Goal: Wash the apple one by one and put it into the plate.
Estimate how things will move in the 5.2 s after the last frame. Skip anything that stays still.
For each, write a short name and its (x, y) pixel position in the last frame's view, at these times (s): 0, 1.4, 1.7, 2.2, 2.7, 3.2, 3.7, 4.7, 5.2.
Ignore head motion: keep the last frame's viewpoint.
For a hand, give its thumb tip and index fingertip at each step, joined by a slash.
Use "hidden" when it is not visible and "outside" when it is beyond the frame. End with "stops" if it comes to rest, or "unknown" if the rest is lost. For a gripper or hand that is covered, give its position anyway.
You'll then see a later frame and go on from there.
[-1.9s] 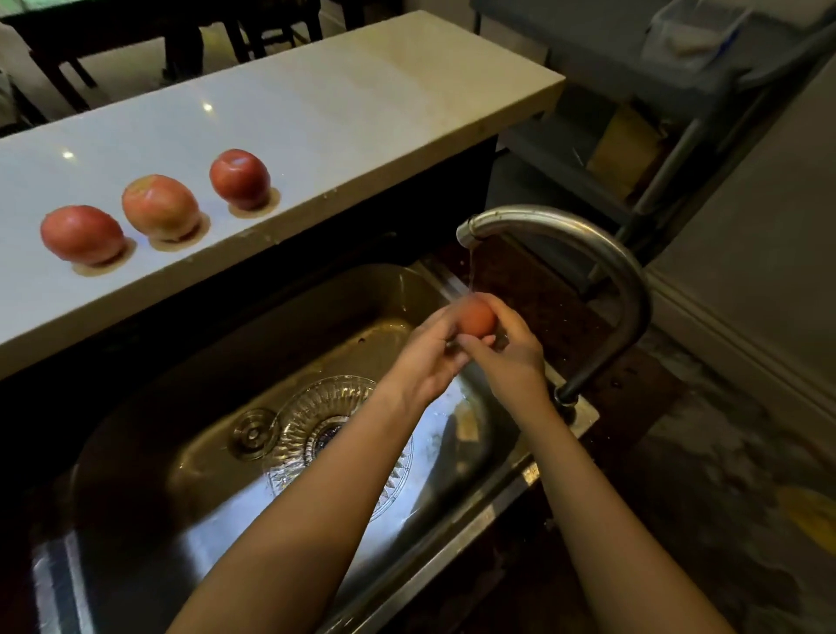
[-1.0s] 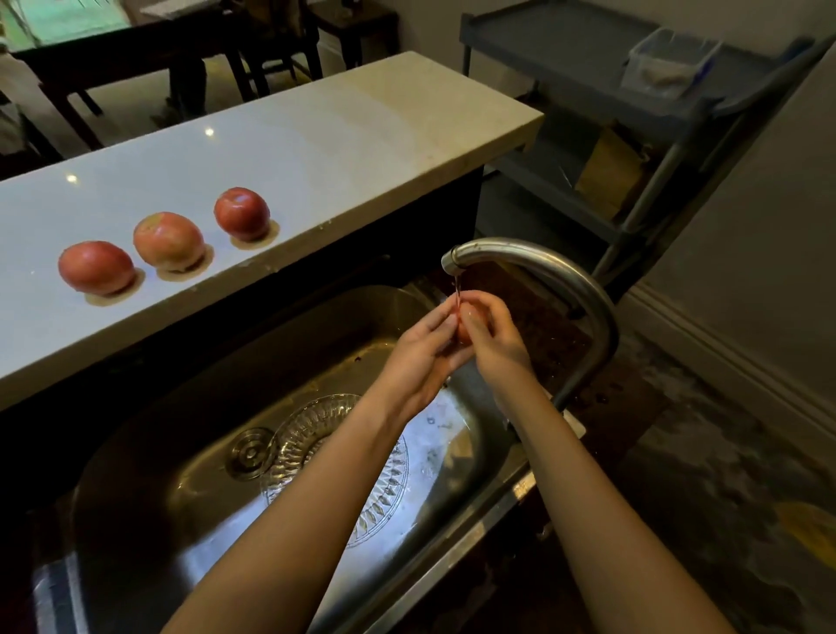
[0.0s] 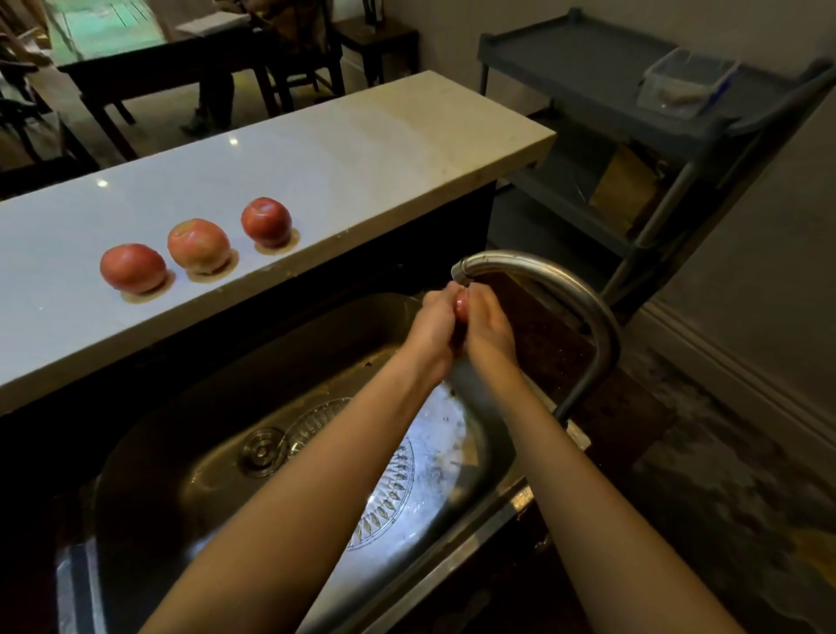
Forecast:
small dark red apple: (461, 307) (456, 322) (450, 327) (454, 321) (426, 342) (403, 358) (349, 436) (356, 461) (356, 461)
left hand: (457, 288)/(474, 293) (468, 340)/(462, 302) (459, 343)/(447, 301) (469, 330)/(466, 288) (430, 356)/(434, 310) (404, 379)/(404, 334) (176, 356)/(101, 308) (194, 354)/(107, 315) (185, 357)/(105, 311)
right hand: (466, 287)/(446, 290) (473, 318)/(456, 294) (457, 330)/(452, 307) (463, 291)/(448, 299) (415, 347)/(420, 323) (395, 361)/(408, 344) (343, 446)/(348, 422) (270, 219)/(295, 194) (242, 230)/(272, 202)

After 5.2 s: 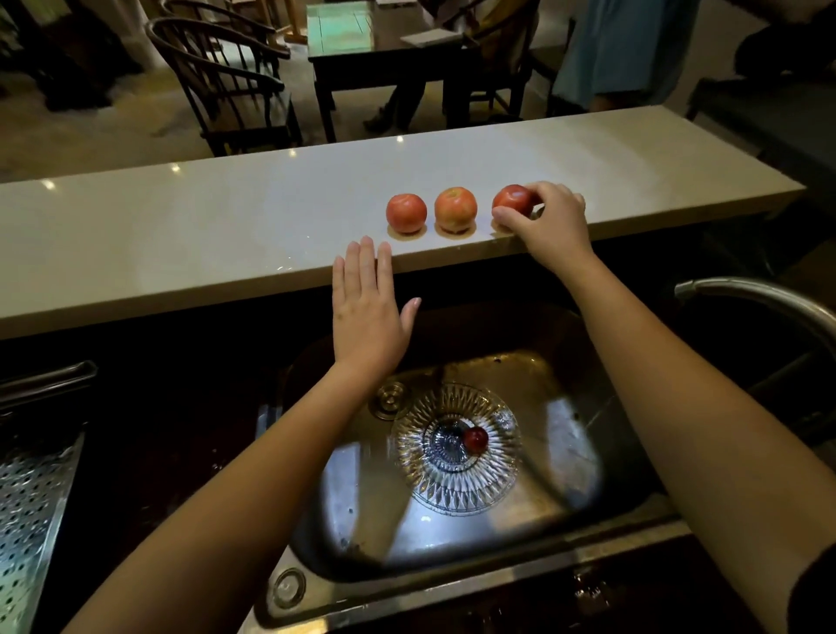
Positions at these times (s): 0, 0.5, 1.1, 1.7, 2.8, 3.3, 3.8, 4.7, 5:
deep red apple: (512, 204) (590, 348) (653, 364) hidden (647, 348) (523, 401) (473, 411) (459, 402) (459, 402)
left hand: (416, 294)/(379, 242) (547, 334)/(546, 320) (641, 353)/(647, 356) (643, 330)/(654, 346) (647, 358)/(638, 320) (417, 274)/(400, 234) (406, 282)/(370, 242) (404, 290)/(367, 244) (403, 288)/(368, 239)
right hand: (493, 207)/(517, 192) (570, 359)/(585, 327) (626, 377)/(643, 338) (654, 333)/(636, 333) (654, 335)/(629, 335) (510, 415)/(513, 395) (468, 419)/(479, 410) (433, 218)/(459, 185) (443, 229)/(464, 186)

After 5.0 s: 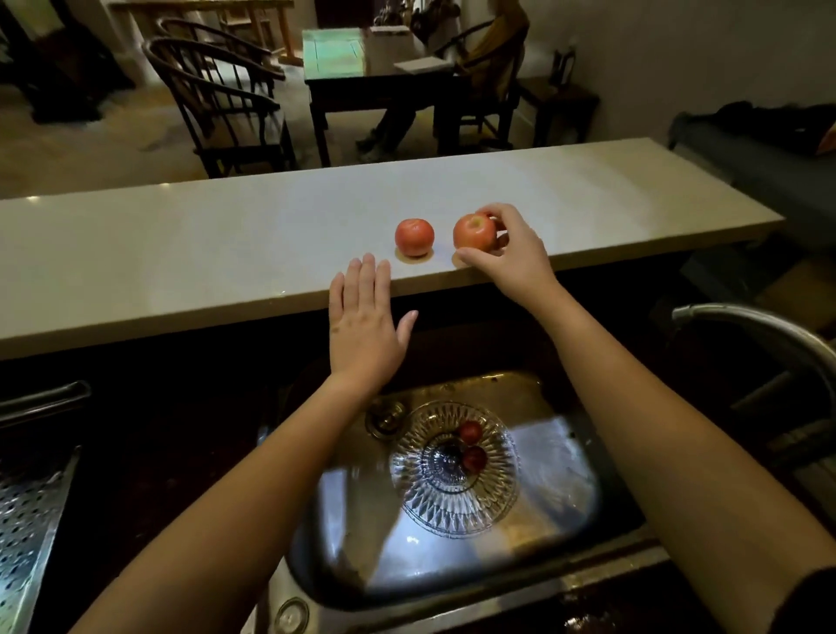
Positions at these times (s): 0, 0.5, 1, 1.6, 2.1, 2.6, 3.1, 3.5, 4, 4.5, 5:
large yellow-red apple: (474, 234) (619, 350) (665, 359) (682, 359) (656, 352) hidden hidden hidden hidden (565, 388) (455, 434)
left hand: (413, 309)/(379, 260) (609, 324)/(603, 335) (662, 354)/(671, 342) (686, 378)/(686, 345) (658, 351)/(663, 338) (686, 333)/(685, 334) (693, 335)/(680, 349) (679, 325)/(669, 354) (667, 362)/(668, 334) (491, 314)/(486, 281) (403, 301)/(367, 263)
right hand: (454, 252)/(474, 211) (595, 365)/(615, 327) (650, 365)/(661, 337) (687, 344)/(673, 335) (672, 336)/(645, 327) (677, 331)/(644, 340) (687, 337)/(653, 366) (693, 326)/(666, 338) (668, 337)/(637, 341) (549, 377)/(548, 372) (446, 453)/(449, 423)

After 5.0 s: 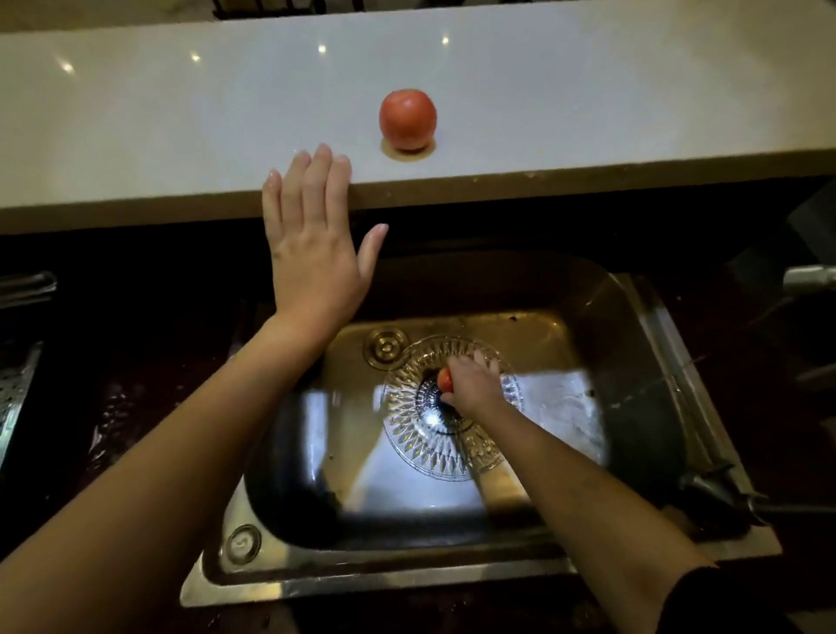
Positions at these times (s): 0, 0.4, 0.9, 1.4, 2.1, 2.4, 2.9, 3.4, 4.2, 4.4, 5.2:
large yellow-red apple: (447, 379) (445, 393) stops
pinkish red apple: (408, 119) (408, 119) (408, 119) (447, 114) (725, 331) (744, 346) (730, 333) (732, 334) (733, 336) (730, 335) (719, 331)
left hand: (378, 218)/(333, 160) (378, 223)/(330, 169) (375, 239)/(329, 169) (368, 250)/(327, 168) (717, 306)/(747, 313) (751, 325)/(767, 334) (742, 295)/(765, 319) (736, 294)/(752, 315) (764, 304)/(734, 309) (724, 283)/(736, 344) (735, 289)/(724, 311)
right hand: (437, 397)/(444, 365) (434, 403)/(446, 376) (419, 119)/(445, 97) (404, 142)/(437, 68) (686, 345)/(735, 293) (697, 356)/(751, 308) (773, 301)/(747, 292) (760, 297)/(716, 303) (777, 303)/(704, 319) (750, 296)/(722, 294) (774, 301)/(722, 303)

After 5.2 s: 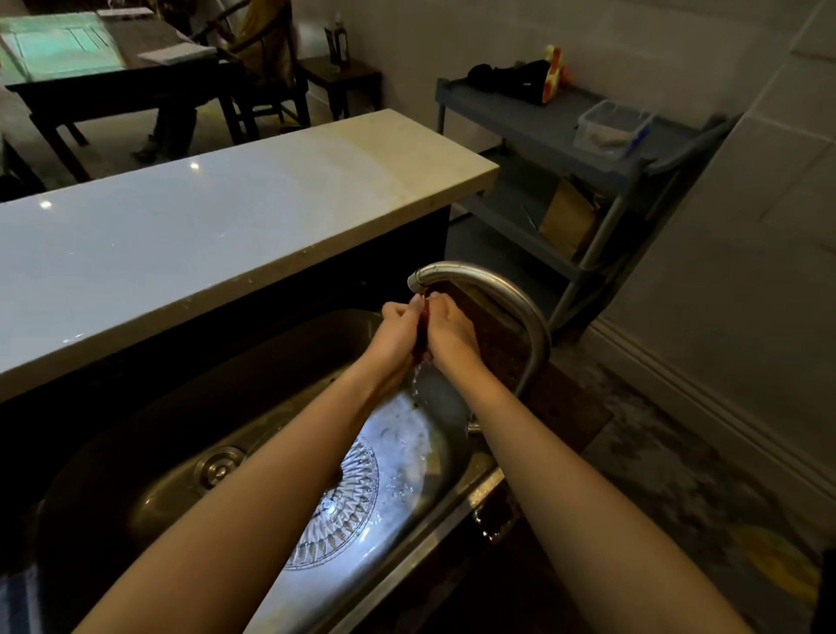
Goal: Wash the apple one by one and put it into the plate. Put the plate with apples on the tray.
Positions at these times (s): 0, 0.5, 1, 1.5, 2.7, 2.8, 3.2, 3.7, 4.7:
small dark red apple: (330, 471) (330, 471) (330, 471) (330, 471) (330, 471) (330, 471) (330, 471) (329, 458) (328, 418)
pinkish red apple: (423, 324) (424, 327) (425, 328) (428, 336) (376, 389) (350, 404) (286, 443) (317, 442) (296, 392)
clear cut-glass plate: (307, 493) (307, 493) (307, 493) (307, 493) (307, 493) (307, 493) (307, 493) (309, 493) (312, 452)
metal faucet handle: hidden (457, 392) (456, 385) (458, 387) (478, 408) (479, 410) (479, 410) (479, 410) hidden
left hand: (413, 296)/(421, 310) (421, 305)/(436, 312) (412, 302)/(435, 317) (411, 317)/(439, 317) (398, 386)/(383, 376) (368, 393)/(356, 391) (293, 443)/(286, 434) (337, 449)/(316, 425) (298, 395)/(288, 373)
right hand: (433, 295)/(418, 306) (445, 306)/(427, 327) (473, 411)/(463, 400) (476, 416)/(460, 402) (444, 415)/(439, 399) (417, 422)/(408, 410) (368, 468)/(379, 460) (362, 444)/(379, 456) (330, 351)/(348, 380)

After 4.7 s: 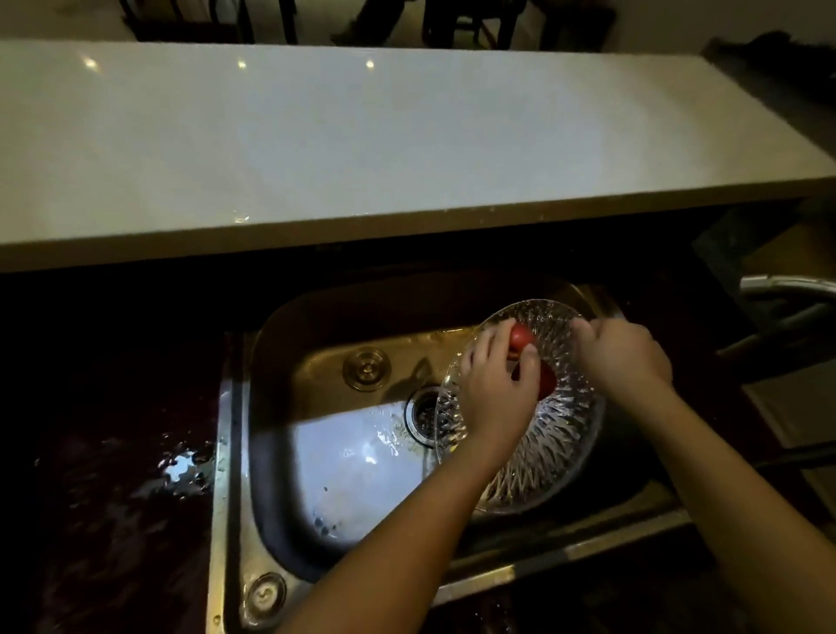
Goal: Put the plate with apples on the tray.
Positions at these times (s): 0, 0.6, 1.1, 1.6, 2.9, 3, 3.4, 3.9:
small dark red apple: (543, 379) (571, 387) (531, 402) (295, 493) outside outside outside outside
pinkish red apple: (520, 339) (540, 334) (497, 345) (256, 425) outside outside outside outside
clear cut-glass plate: (520, 405) (544, 424) (504, 447) (222, 501) outside outside outside outside
left hand: (528, 344)/(514, 316) (547, 345)/(532, 308) (504, 358)/(484, 312) (282, 448)/(235, 370) outside outside outside outside
right hand: (578, 314)/(582, 352) (618, 299)/(627, 345) (578, 302)/(589, 362) (375, 414)/(349, 473) outside outside outside outside

